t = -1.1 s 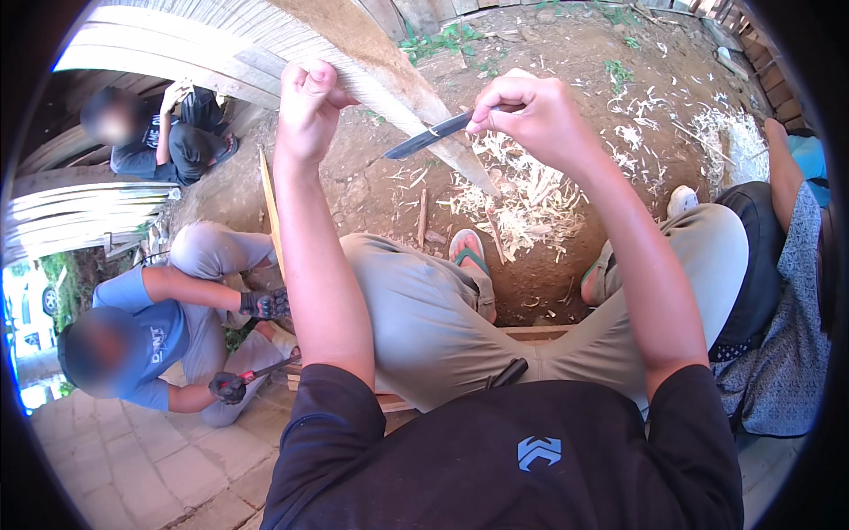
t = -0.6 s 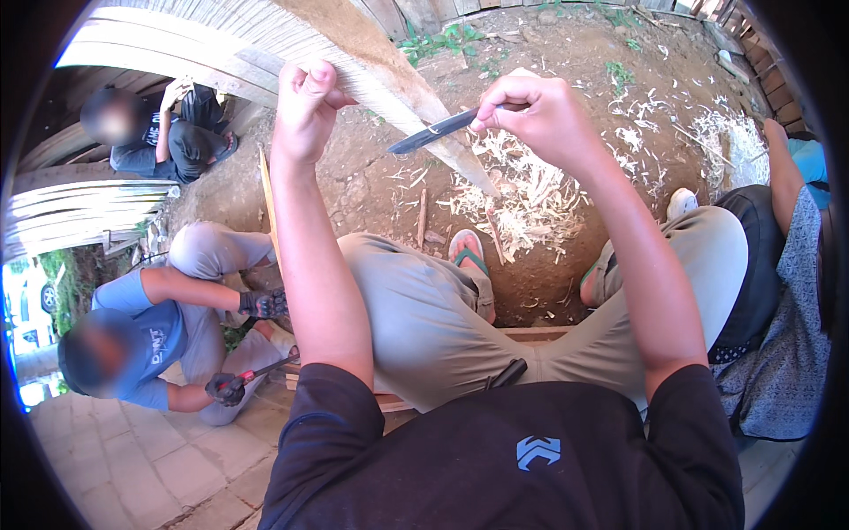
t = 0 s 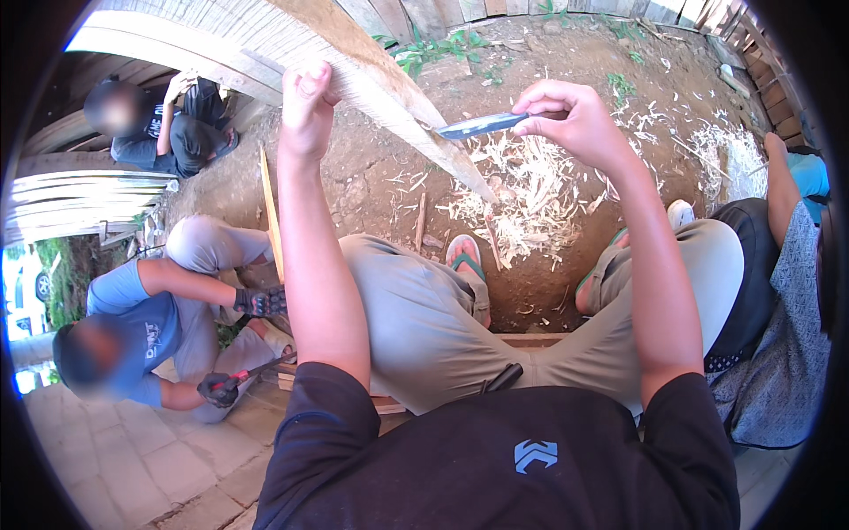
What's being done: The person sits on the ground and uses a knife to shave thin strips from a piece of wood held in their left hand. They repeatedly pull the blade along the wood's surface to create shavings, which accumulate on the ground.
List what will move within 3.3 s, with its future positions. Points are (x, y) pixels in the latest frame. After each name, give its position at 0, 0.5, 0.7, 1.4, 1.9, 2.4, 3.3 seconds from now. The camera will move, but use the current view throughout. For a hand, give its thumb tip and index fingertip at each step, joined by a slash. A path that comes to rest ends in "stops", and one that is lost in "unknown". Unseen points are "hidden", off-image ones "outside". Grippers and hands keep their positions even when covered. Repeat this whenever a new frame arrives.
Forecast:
dark-bladed knife: (499, 122) (469, 108) (447, 121) (448, 128) (456, 108) (539, 85) (446, 67)
long tapered piece of wood: (358, 69) (362, 75) (367, 76) (374, 68) (368, 68) (373, 74) (425, 64)
left hand: (316, 64)/(343, 37) (316, 44)/(319, 38) (321, 43)/(322, 37) (331, 38)/(322, 33) (317, 38)/(322, 38) outside outside
right hand: (523, 126)/(519, 111) (478, 127)/(474, 123) (457, 143)/(456, 136) (458, 146)/(457, 149) (468, 126)/(474, 127) (559, 90)/(564, 85) (464, 60)/(469, 55)

